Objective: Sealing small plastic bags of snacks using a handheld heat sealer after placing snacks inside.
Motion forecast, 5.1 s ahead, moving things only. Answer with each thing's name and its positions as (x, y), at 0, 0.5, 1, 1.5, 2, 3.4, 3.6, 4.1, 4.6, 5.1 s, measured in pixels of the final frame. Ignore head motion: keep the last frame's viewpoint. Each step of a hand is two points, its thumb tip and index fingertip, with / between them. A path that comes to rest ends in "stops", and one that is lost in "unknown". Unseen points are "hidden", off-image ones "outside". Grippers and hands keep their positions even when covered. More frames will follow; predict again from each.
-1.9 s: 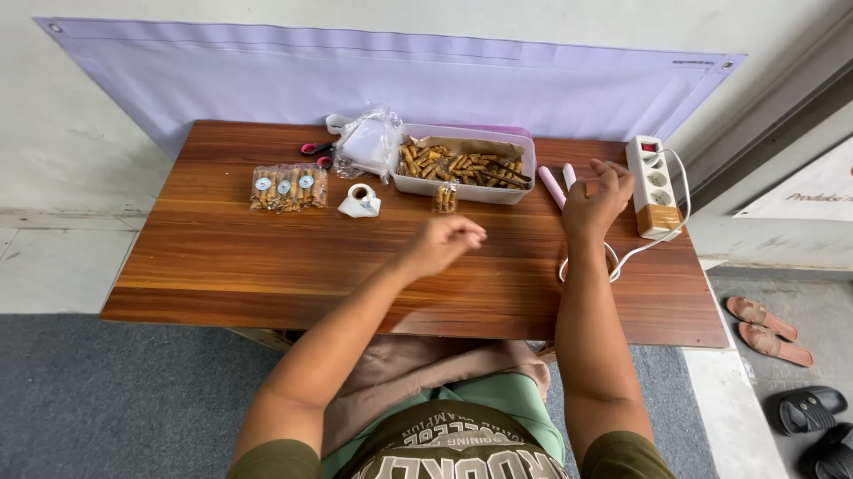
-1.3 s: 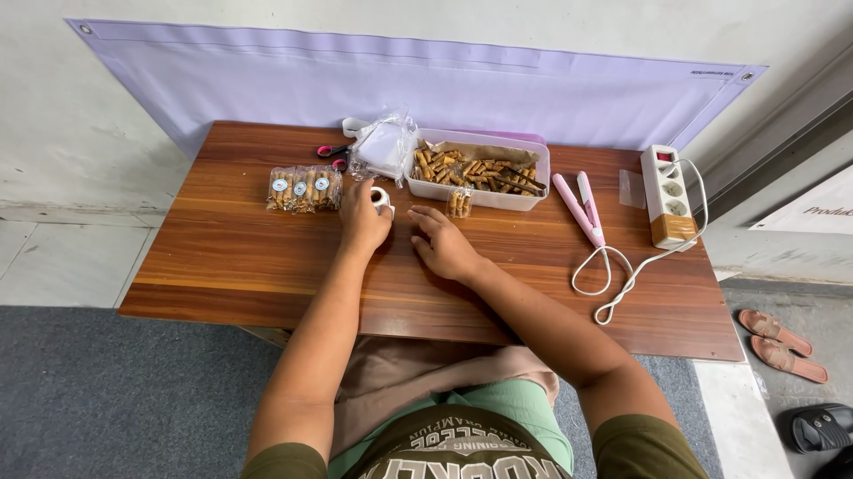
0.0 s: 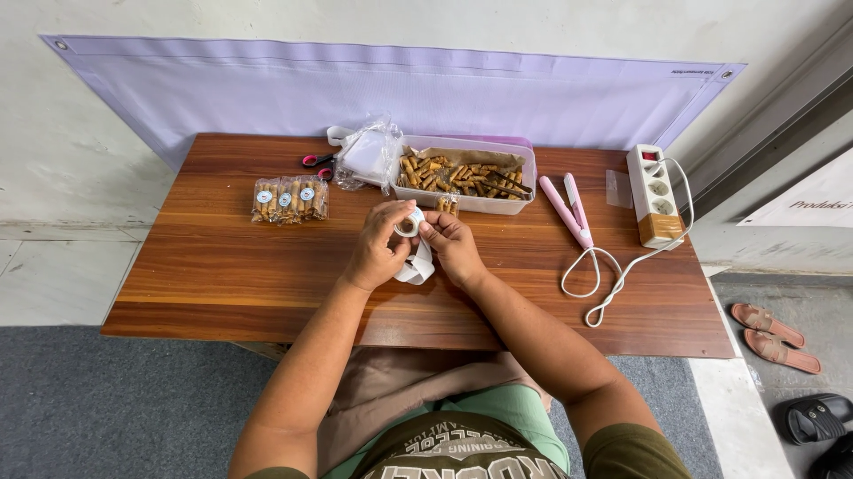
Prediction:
white roll of sticker labels: (409, 222) (414, 220) (410, 220) (416, 232) (415, 236) (399, 229) (361, 211) (362, 217) (352, 211) (352, 211)
round blue and white sticker: hidden hidden (414, 215) (422, 224) (420, 225) (429, 218) (424, 220) (421, 220) (420, 228) (409, 234)
left hand: (404, 234)/(414, 209) (419, 237)/(410, 202) (413, 231)/(404, 204) (418, 243)/(413, 214) (421, 246)/(415, 216) (399, 241)/(401, 212) (369, 220)/(359, 197) (373, 216)/(362, 201) (402, 217)/(411, 235) (405, 229)/(404, 234)
right hand: (419, 221)/(414, 216) (410, 233)/(416, 225) (412, 238)/(416, 219) (419, 235)/(423, 216) (425, 229)/(423, 224) (436, 220)/(433, 224) (430, 221)/(430, 223) (430, 220)/(429, 223) (423, 224)/(426, 223) (416, 234)/(422, 234)

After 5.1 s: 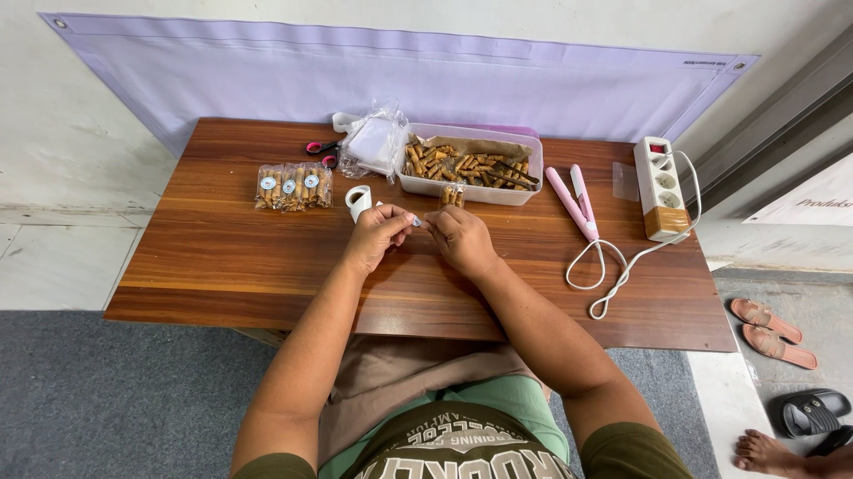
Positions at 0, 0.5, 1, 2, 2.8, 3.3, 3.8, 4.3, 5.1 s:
round blue and white sticker: (416, 222) (406, 214) (426, 222) (459, 198) (450, 207) stops
left hand: (413, 217)/(411, 222) (401, 218)/(402, 214) (420, 223)/(423, 218) (449, 206)/(445, 195) (449, 215)/(446, 194) (448, 218)/(448, 195) (450, 220)/(450, 197) (450, 220)/(447, 197) (452, 212)/(449, 201)
right hand: (423, 222)/(429, 222) (416, 233)/(425, 219) (437, 222)/(434, 223) (469, 199)/(472, 201) (458, 208)/(460, 210) stops

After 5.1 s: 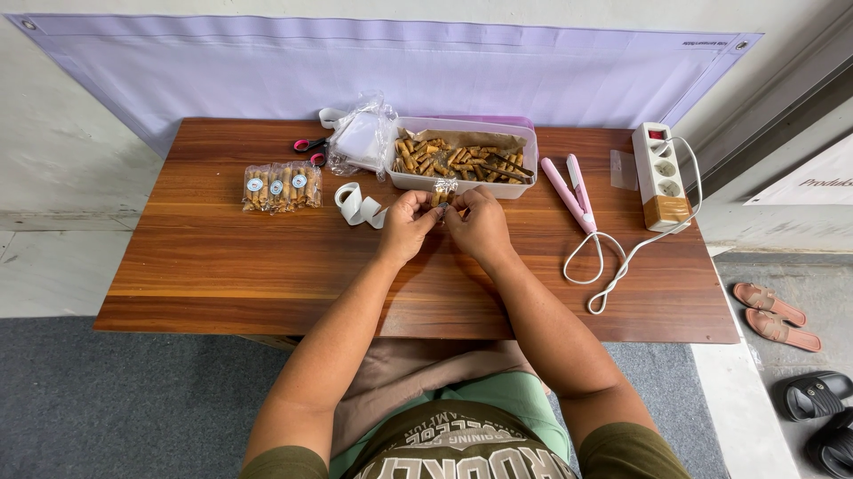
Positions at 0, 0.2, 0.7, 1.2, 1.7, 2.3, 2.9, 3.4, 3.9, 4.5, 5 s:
left hand: (444, 209)/(441, 198) (441, 206)/(438, 196) (445, 218)/(442, 195) (446, 226)/(446, 198) (445, 224)/(442, 196) (439, 212)/(437, 199) (431, 203)/(434, 199) (431, 202)/(432, 198) (437, 219)/(435, 198) stops
right hand: (451, 209)/(456, 210) (449, 207)/(464, 214) (441, 202)/(450, 206) (445, 199)/(454, 207) (440, 207)/(451, 209) (447, 194)/(446, 208) (438, 210)/(445, 203) stops

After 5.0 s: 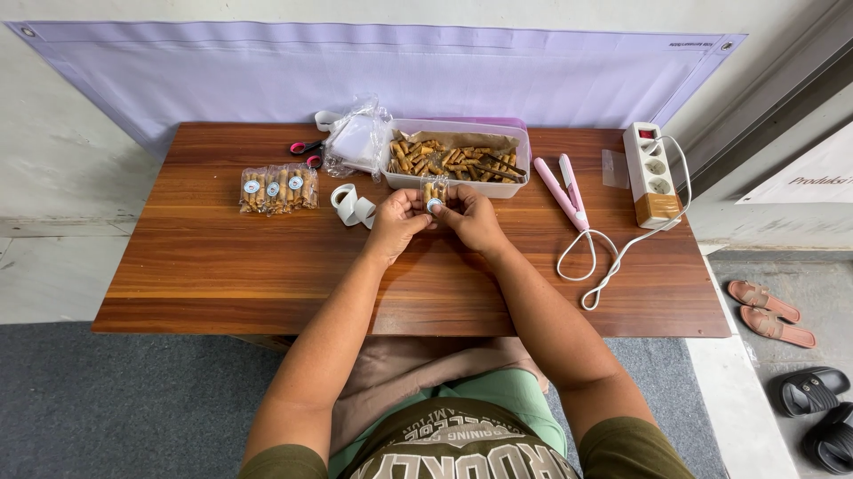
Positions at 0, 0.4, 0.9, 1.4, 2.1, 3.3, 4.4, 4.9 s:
small clear bag of snacks: (435, 197) (436, 197) (434, 198) (432, 195) (431, 191) (401, 183) (243, 180) (247, 182)
round blue and white sticker: (433, 205) (432, 208) (434, 206) (431, 201) (430, 199) (401, 191) (243, 179) (247, 182)
left hand: (434, 220)/(430, 196) (434, 222)/(432, 198) (433, 219)/(431, 197) (424, 201)/(421, 194) (424, 200)/(420, 195) (398, 203)/(390, 192) (239, 185)/(230, 182) (244, 188)/(233, 185)
right hand: (429, 205)/(435, 198) (432, 201)/(439, 202) (448, 187)/(443, 207) (432, 203)/(435, 199) (431, 200)/(435, 197) (408, 198)/(421, 182) (278, 233)/(280, 188) (272, 235)/(277, 188)

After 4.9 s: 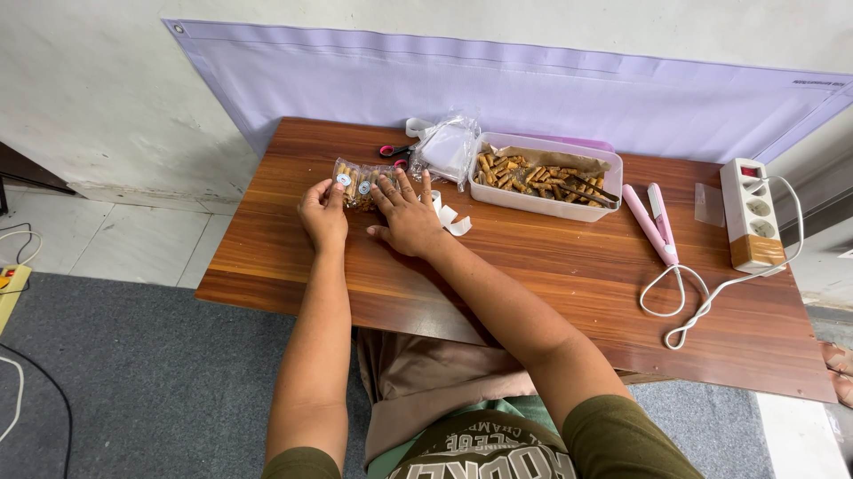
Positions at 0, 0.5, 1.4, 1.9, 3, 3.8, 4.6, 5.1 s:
left hand: (340, 185)/(331, 181) (342, 188)/(333, 184) (360, 195)/(336, 178) (357, 190)/(325, 177) (431, 188)/(425, 169) (426, 189)/(416, 166) (431, 189)/(423, 170) (481, 204)/(479, 188)
right hand: (365, 233)/(373, 189) (366, 234)/(373, 189) (428, 245)/(438, 200) (482, 254)/(481, 228) (476, 220)/(467, 198) (443, 165)/(444, 162) (449, 159)/(455, 161) (509, 214)/(508, 213)

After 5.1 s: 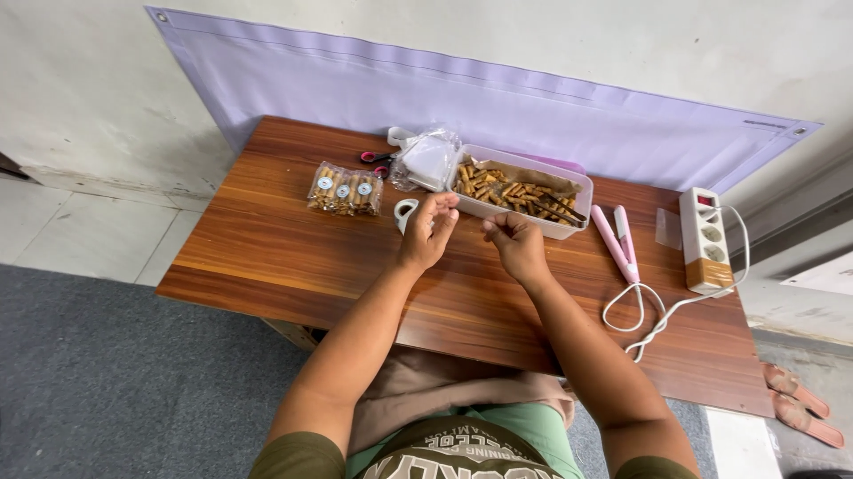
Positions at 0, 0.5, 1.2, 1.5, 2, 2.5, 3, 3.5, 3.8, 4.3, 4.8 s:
small empty clear plastic bag: (471, 217) (484, 233) (491, 239) (484, 233) (485, 223) (489, 237) (483, 229) (485, 230) (472, 217) (459, 202) (465, 204)
dark food tongs: (560, 210) (560, 210) (560, 210) (560, 210) (560, 210) (560, 210) (560, 210) (560, 210) (560, 210) (560, 201) (540, 179)
left hand: (458, 213)/(458, 198) (476, 232)/(478, 211) (484, 241)/(486, 228) (483, 239)/(481, 234) (488, 232)/(484, 226) (485, 235)/(484, 230) (480, 223)/(477, 229) (477, 224)/(474, 222) (461, 209)/(459, 207) (452, 182)/(451, 188) (455, 185)/(455, 191)
right hand: (485, 224)/(485, 224) (494, 231)/(493, 229) (497, 231)/(497, 230) (483, 234)/(487, 224) (481, 243)/(483, 245) (499, 232)/(500, 232) (494, 232)/(498, 228) (497, 229)/(502, 222) (558, 190)/(562, 185) (560, 216)/(573, 204) (553, 194)/(552, 180)

